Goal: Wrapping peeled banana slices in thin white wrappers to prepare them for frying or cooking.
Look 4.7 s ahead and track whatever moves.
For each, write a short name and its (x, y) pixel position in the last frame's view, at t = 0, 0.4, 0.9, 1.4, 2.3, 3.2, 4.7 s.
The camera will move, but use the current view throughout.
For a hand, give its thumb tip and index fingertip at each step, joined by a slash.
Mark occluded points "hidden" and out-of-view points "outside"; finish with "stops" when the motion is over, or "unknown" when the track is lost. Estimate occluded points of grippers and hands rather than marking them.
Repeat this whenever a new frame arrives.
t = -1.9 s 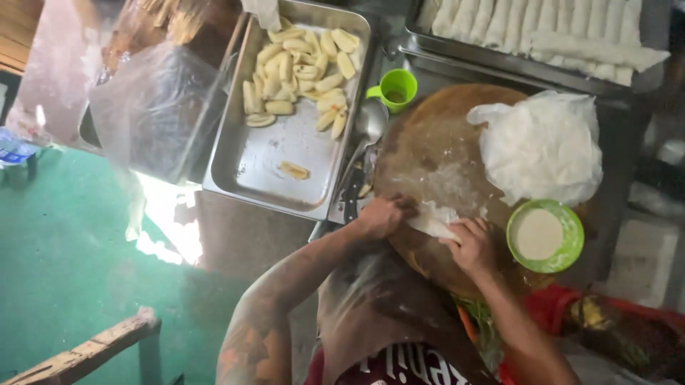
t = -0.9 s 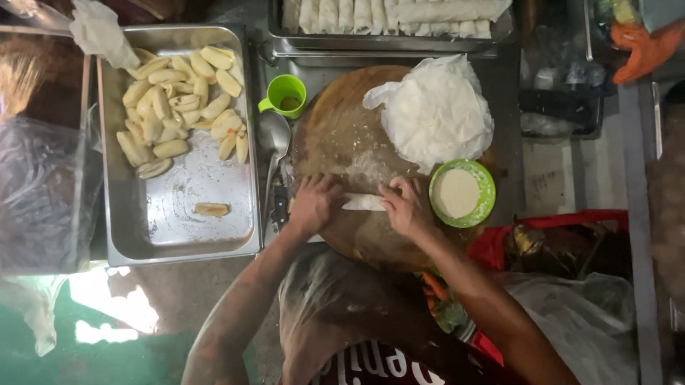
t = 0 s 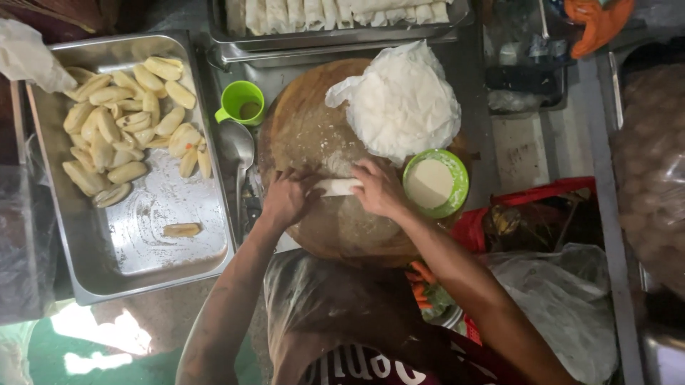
white wrapped banana roll: (337, 187) (350, 197) (340, 200) (327, 203) (345, 201) (338, 203) (329, 199)
left hand: (320, 191)/(321, 178) (317, 206)/(323, 198) (314, 205)/(321, 199) (312, 209)/(319, 199) (306, 215)/(293, 189) (312, 210)/(296, 180) (314, 204)/(316, 189)
right hand: (354, 189)/(348, 169) (404, 185)/(407, 169) (364, 199)/(359, 185) (339, 208)/(339, 189) (303, 215)/(301, 209) (329, 243)/(332, 227) (335, 211)/(329, 189)

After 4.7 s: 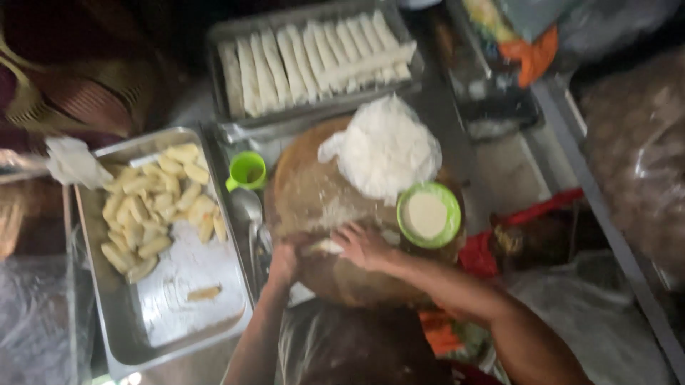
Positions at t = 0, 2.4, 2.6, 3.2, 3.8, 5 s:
white wrapped banana roll: (332, 246) (366, 53) stops
small torn white wrapper piece: hidden (392, 125) (389, 121) (350, 216) (332, 252) (327, 241)
right hand: (338, 256)/(330, 236) (405, 132)/(409, 121) (405, 119)/(402, 124) (356, 203)/(342, 197) (356, 255)/(362, 232) (360, 232)/(358, 215)

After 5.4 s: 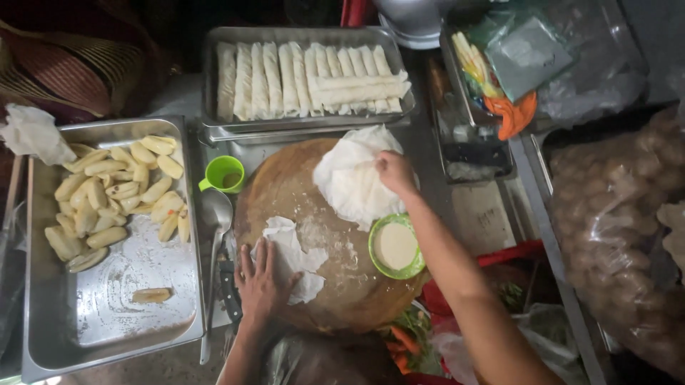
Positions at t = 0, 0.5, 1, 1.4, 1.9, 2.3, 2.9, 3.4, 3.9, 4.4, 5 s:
round thin white wrapper: (359, 176) (335, 190) (344, 187) (292, 255) (294, 253) stops
pile of peeled banana slices: (116, 198) (116, 198) (116, 198) (116, 198) (116, 198) (116, 198) (116, 198) (77, 205) (26, 285) stops
left hand: (301, 274)/(270, 242) (314, 250)/(279, 220) (244, 254)/(238, 249) (253, 284)/(243, 273) (272, 304)/(249, 282) outside/(197, 375) outside (50, 373)/(65, 369) (47, 368)/(63, 368) (54, 367)/(73, 360) (47, 367)/(65, 358)
right hand: (381, 163)/(380, 166) (362, 168)/(361, 159) (350, 209)/(357, 202) (308, 233)/(303, 221) (287, 271)/(279, 247) (288, 273)/(287, 246) (157, 234)/(153, 205) (40, 172)/(74, 158) (77, 164)/(109, 146) (63, 191)/(79, 175) (99, 175)/(106, 158)

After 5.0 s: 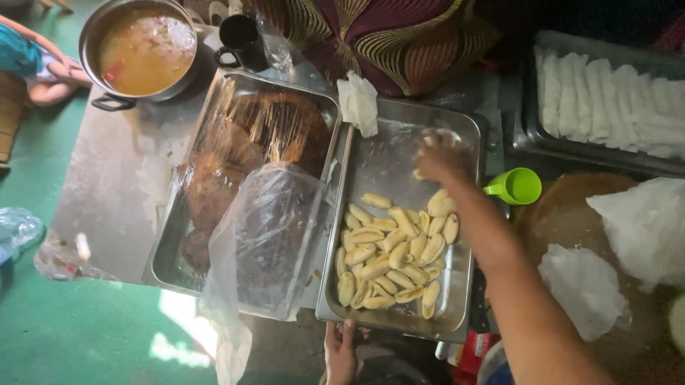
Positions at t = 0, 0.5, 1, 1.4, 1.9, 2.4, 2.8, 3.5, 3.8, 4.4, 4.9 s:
peeled banana slice: hidden hidden hidden hidden hidden (388, 274) (429, 265) (555, 304) (565, 304) (551, 297) (556, 297)
left hand: (349, 320)/(349, 313) (352, 321)/(356, 314) (350, 319)/(353, 316) (352, 320)/(355, 314) (357, 323)/(351, 314) (352, 317)/(346, 315) (359, 324)/(352, 321) (565, 334)/(578, 307) (588, 323)/(590, 310) (591, 319)/(592, 301) (599, 317)/(593, 302)
right hand: (416, 156)/(415, 138) (366, 261)/(371, 219) (415, 209)/(406, 190) (409, 292)/(408, 241) (423, 254)/(415, 238) (400, 293)/(400, 273) (427, 272)/(434, 267) (585, 319)/(589, 287) (595, 309)/(592, 297) (585, 310)/(582, 297) (587, 315)/(587, 299)

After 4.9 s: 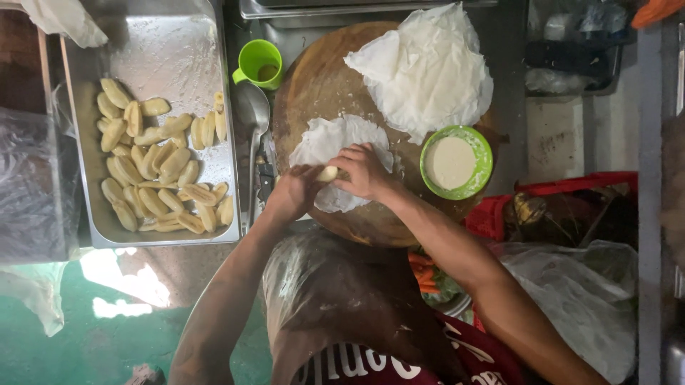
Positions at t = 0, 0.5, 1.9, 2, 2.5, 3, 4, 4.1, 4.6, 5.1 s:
peeled banana slice: (324, 173) (322, 175) (324, 179) (328, 181) (320, 183) (320, 183) (344, 186) stops
peeled banana slice: hidden hidden hidden hidden (210, 213) (201, 186) (360, 178) stops
left hand: (325, 182)/(326, 168) (327, 187)/(326, 176) (323, 193)/(321, 179) (323, 199)/(319, 184) (160, 246)/(138, 236) (137, 227)/(114, 216) (339, 198)/(339, 174) (331, 199)/(331, 177) (338, 198)/(339, 182) (332, 200)/(334, 182)
right hand: (334, 183)/(330, 167) (329, 181)/(325, 164) (352, 184)/(347, 169) (356, 183)/(350, 169) (198, 209)/(192, 198) (207, 189)/(194, 182) (368, 190)/(361, 171) (368, 189)/(364, 172) (365, 189)/(362, 174) (365, 196)/(360, 175)

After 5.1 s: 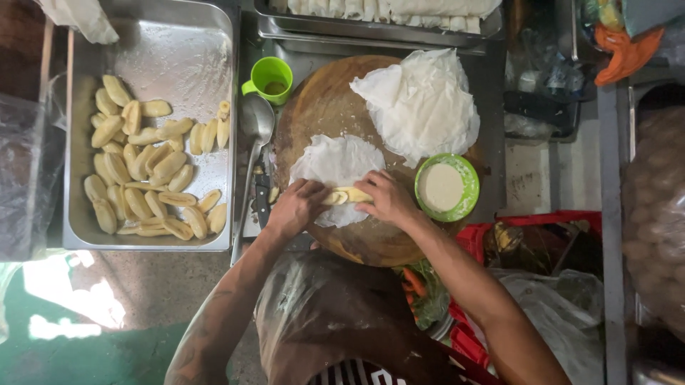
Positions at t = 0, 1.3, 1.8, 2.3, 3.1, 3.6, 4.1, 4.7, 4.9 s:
round thin white wrapper: (338, 176) (339, 175) (341, 174) (341, 169) (341, 166) stops
left hand: (327, 208)/(330, 191) (329, 212)/(324, 209) (331, 207)/(328, 203) (325, 184)/(327, 181) (320, 174)/(315, 175) (332, 188)/(329, 183) (324, 189)/(328, 184) (322, 188)/(319, 191) (322, 187)/(329, 183)
right hand: (358, 207)/(355, 187) (341, 215)/(347, 210) (348, 203)/(355, 199) (355, 183)/(355, 183) (340, 202)/(341, 187) (339, 194)/(340, 187) (348, 194)/(345, 183) (351, 190)/(348, 186) (351, 188)/(342, 184)

